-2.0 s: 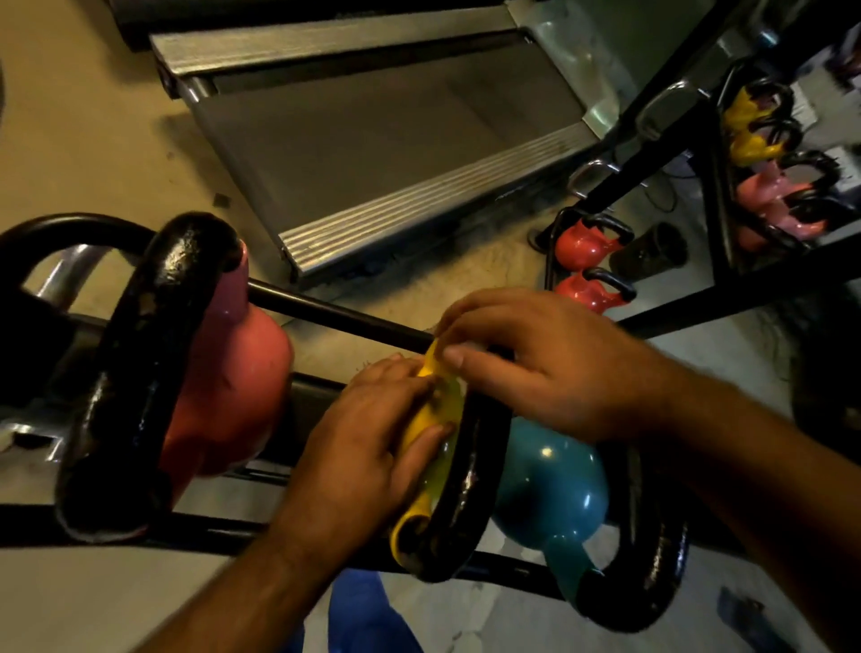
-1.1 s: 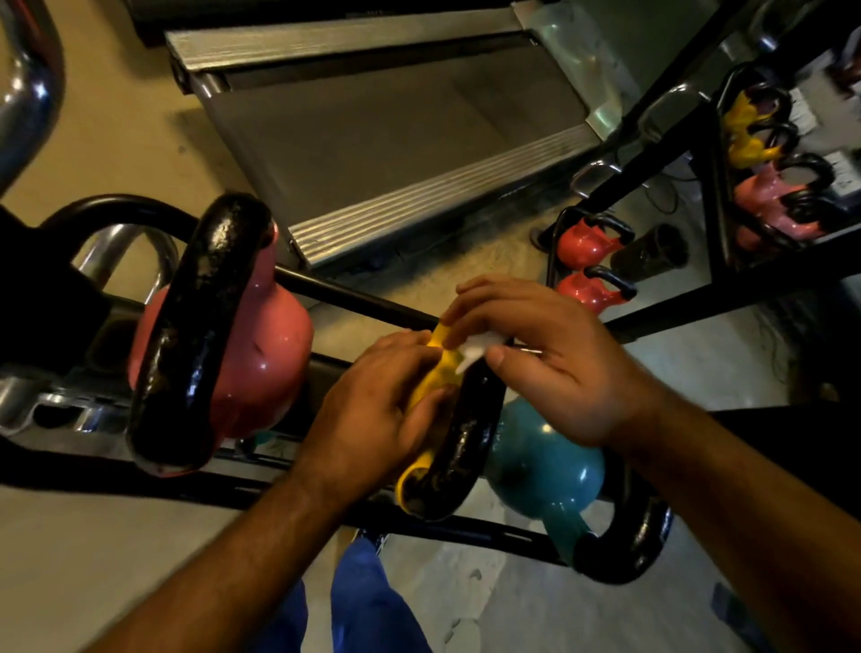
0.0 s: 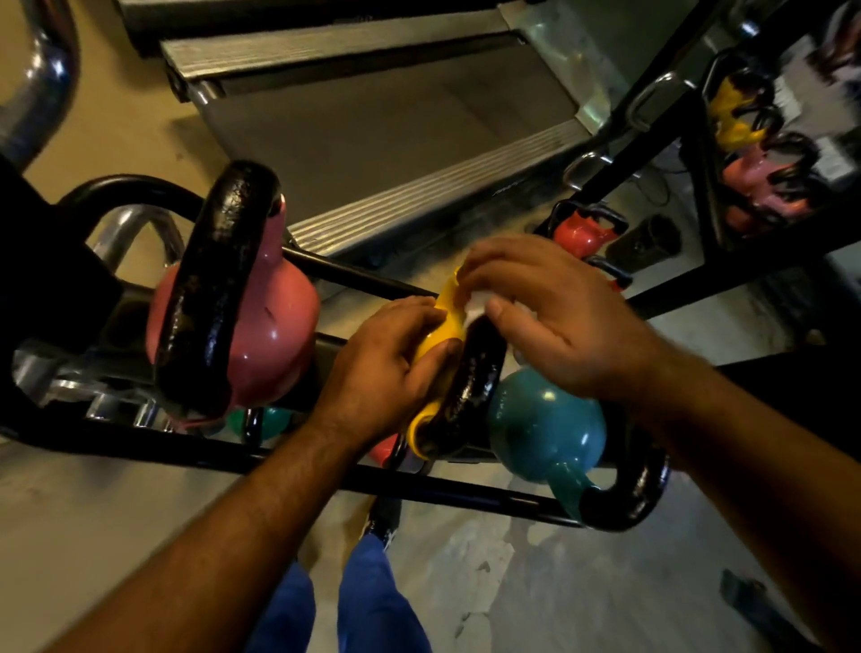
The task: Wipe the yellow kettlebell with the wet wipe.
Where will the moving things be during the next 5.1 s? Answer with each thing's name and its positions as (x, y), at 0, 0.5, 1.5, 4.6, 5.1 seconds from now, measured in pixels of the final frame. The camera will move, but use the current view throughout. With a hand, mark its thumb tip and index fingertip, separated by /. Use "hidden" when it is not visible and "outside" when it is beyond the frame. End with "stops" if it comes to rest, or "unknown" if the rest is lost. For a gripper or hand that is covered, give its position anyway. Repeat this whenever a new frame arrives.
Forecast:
white wet wipe: (478, 303) (470, 365) (454, 381) (510, 278) (518, 281)
yellow kettlebell with black handle: (444, 357) (441, 347) (428, 356) (449, 381) (449, 380)
left hand: (451, 339)/(449, 317) (459, 351)/(456, 321) (448, 358)/(448, 333) (433, 354)/(458, 333) unknown
right hand: (480, 298)/(463, 301) (461, 418)/(433, 388) (428, 416)/(428, 390) (525, 310)/(501, 244) (533, 317)/(524, 250)

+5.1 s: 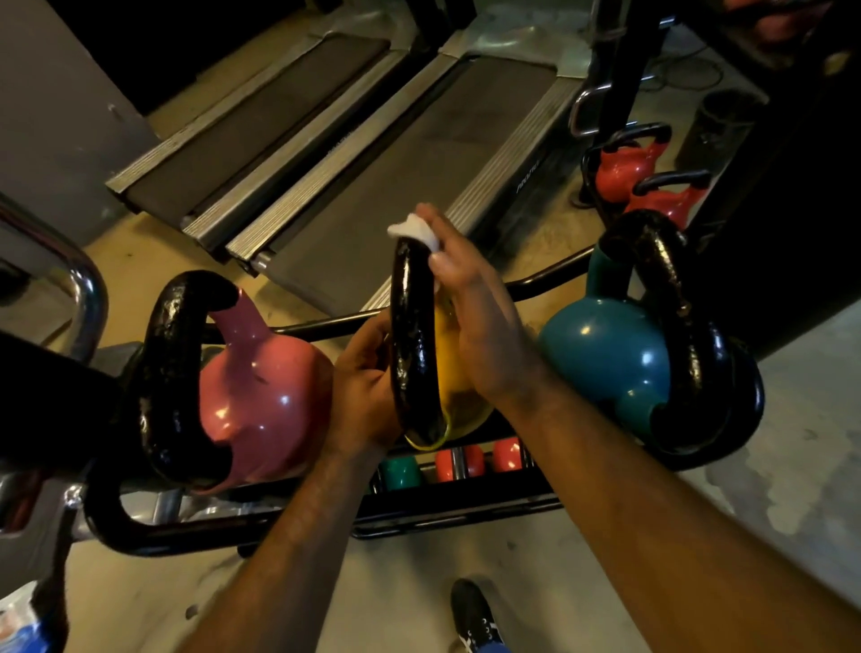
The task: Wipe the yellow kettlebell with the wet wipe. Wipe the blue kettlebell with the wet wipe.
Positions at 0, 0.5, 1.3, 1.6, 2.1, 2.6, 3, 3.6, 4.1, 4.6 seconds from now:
white wet wipe: (414, 232) (436, 284) (443, 271) (441, 284) (443, 371) (434, 271) (442, 241) (452, 338) (498, 404) (540, 450)
right hand: (427, 253)/(420, 204) (490, 249)/(427, 277) (466, 236)/(410, 265) (446, 248)/(403, 279) (455, 328)/(411, 377) (471, 183)/(397, 262) (485, 144)/(401, 232) (444, 341)/(409, 355) (511, 384)/(483, 369) (553, 437)/(549, 415)

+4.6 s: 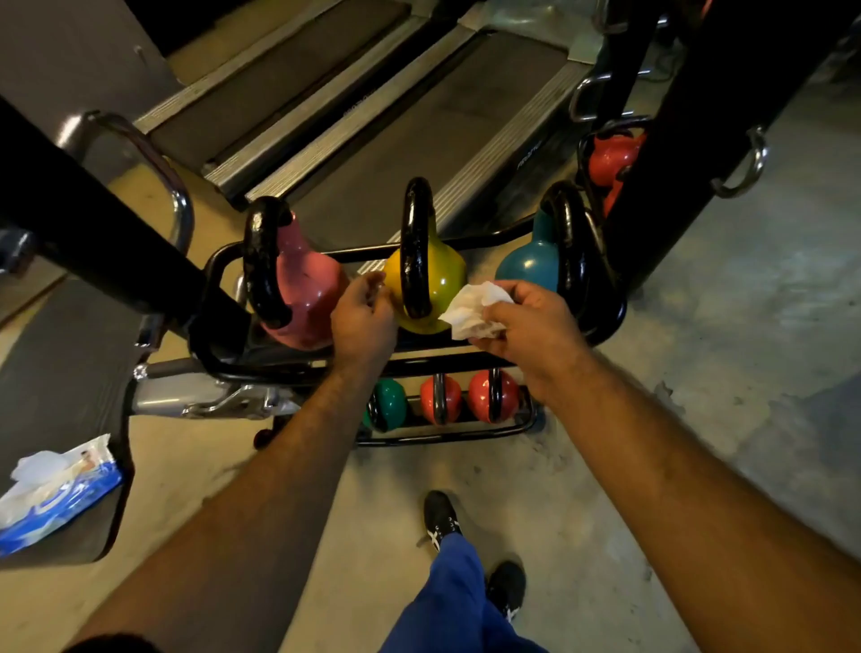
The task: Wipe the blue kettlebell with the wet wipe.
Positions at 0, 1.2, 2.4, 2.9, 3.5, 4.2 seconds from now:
white wet wipe: (474, 310) (610, 225) hidden (536, 183) (549, 204) (546, 204)
left hand: (384, 290)/(390, 279) (524, 257)/(524, 243) (538, 262)/(534, 244) (533, 248)/(532, 247) (541, 258)/(532, 249) (540, 256)/(532, 246)
right hand: (483, 305)/(479, 288) (628, 226)/(611, 205) (506, 227)/(546, 214) (509, 233)/(535, 179) (532, 243)/(546, 218) (540, 245)/(541, 207)

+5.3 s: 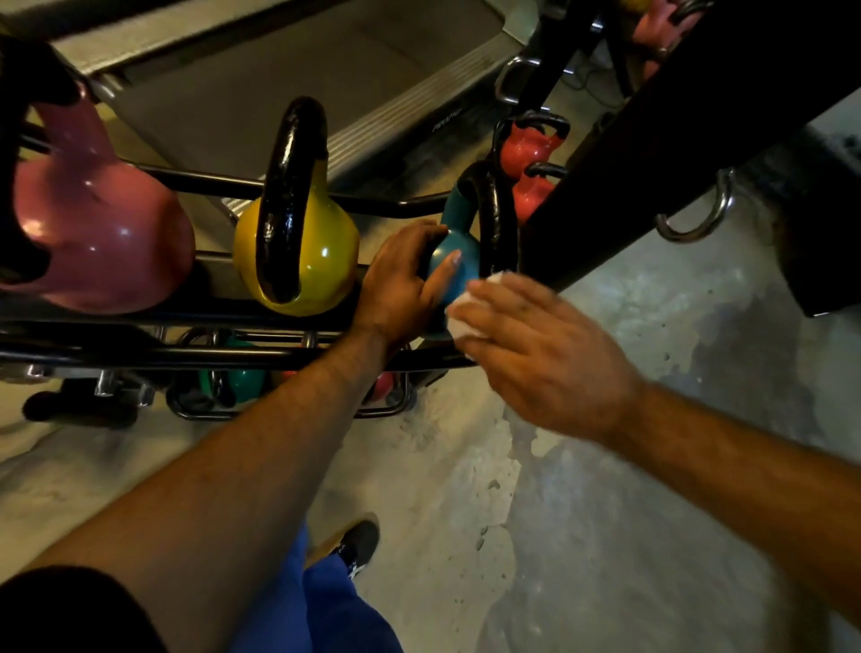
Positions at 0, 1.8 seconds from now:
white wet wipe: (470, 312) (457, 281)
right hand: (486, 359)/(462, 329) (421, 342)/(470, 273)

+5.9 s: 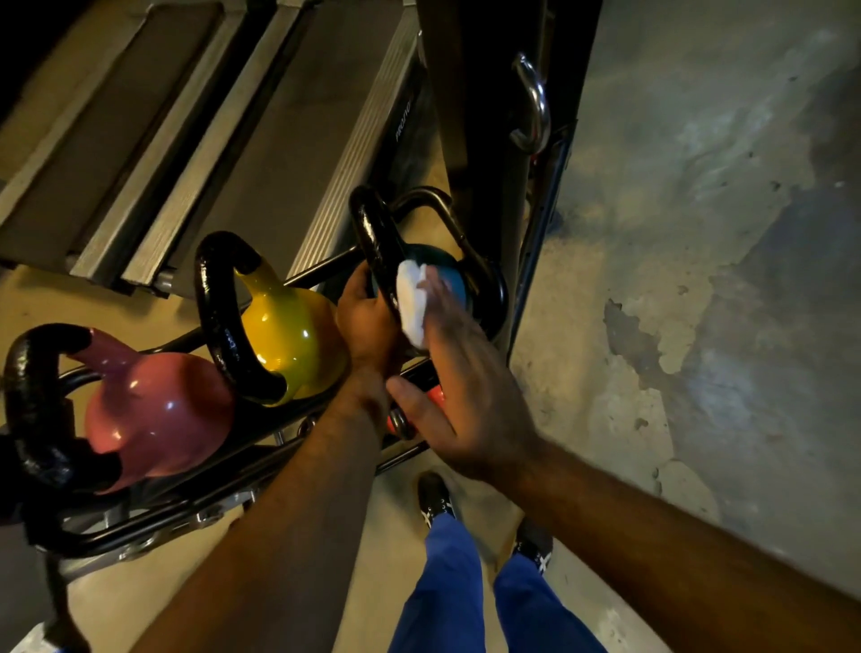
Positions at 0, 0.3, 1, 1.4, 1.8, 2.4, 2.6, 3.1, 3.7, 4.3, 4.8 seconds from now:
white wet wipe: (412, 300) (441, 323) (418, 269) (411, 275) (392, 270) (371, 224) (361, 226) (409, 289) (364, 234) (384, 261) (494, 300)
blue kettlebell with black handle: hidden hidden (418, 271) (416, 273) (414, 269) (410, 272) (412, 273) (411, 269) (399, 273) (412, 268) (420, 270)
right hand: (391, 377)/(424, 285) (406, 379)/(421, 321) (415, 181)/(390, 260) (433, 186)/(389, 259) (417, 228)/(398, 249) (368, 150)/(361, 204) (328, 119)/(352, 208) (428, 217)/(401, 262) (369, 132)/(370, 207) (401, 180)/(376, 234) (493, 294)/(488, 269)

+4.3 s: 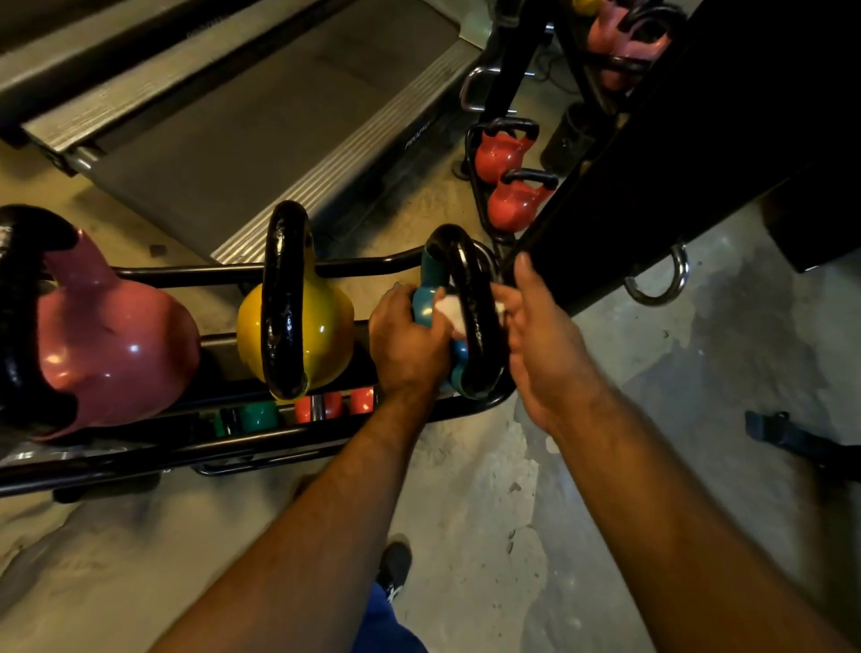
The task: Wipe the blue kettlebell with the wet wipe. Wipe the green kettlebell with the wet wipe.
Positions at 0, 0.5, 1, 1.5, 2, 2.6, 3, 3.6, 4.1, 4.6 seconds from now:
white wet wipe: (459, 314) (528, 382) (536, 416) (501, 468) (474, 460) (462, 436) (455, 451) (441, 441) (426, 468) (357, 494)
blue kettlebell with black handle: (453, 316) (458, 319) (461, 334) (454, 339) (453, 332) (457, 320) (456, 328) (453, 326) stops
left hand: (441, 295)/(428, 291) (447, 294)/(433, 299) (457, 313)/(442, 306) (416, 350)/(413, 337) (469, 362)/(430, 299) (471, 347)/(441, 295) (472, 309)/(446, 269) (464, 286)/(443, 262) (405, 377)/(401, 340) (313, 483)/(317, 467)
right hand: (516, 261)/(456, 284) (530, 377)/(534, 355) (540, 409)/(549, 395) (505, 451)/(516, 453) (484, 458)/(492, 447) (460, 422)/(473, 418) (457, 440)/(463, 433) (437, 425)/(450, 421) (424, 448)/(433, 449) (352, 488)/(367, 472)

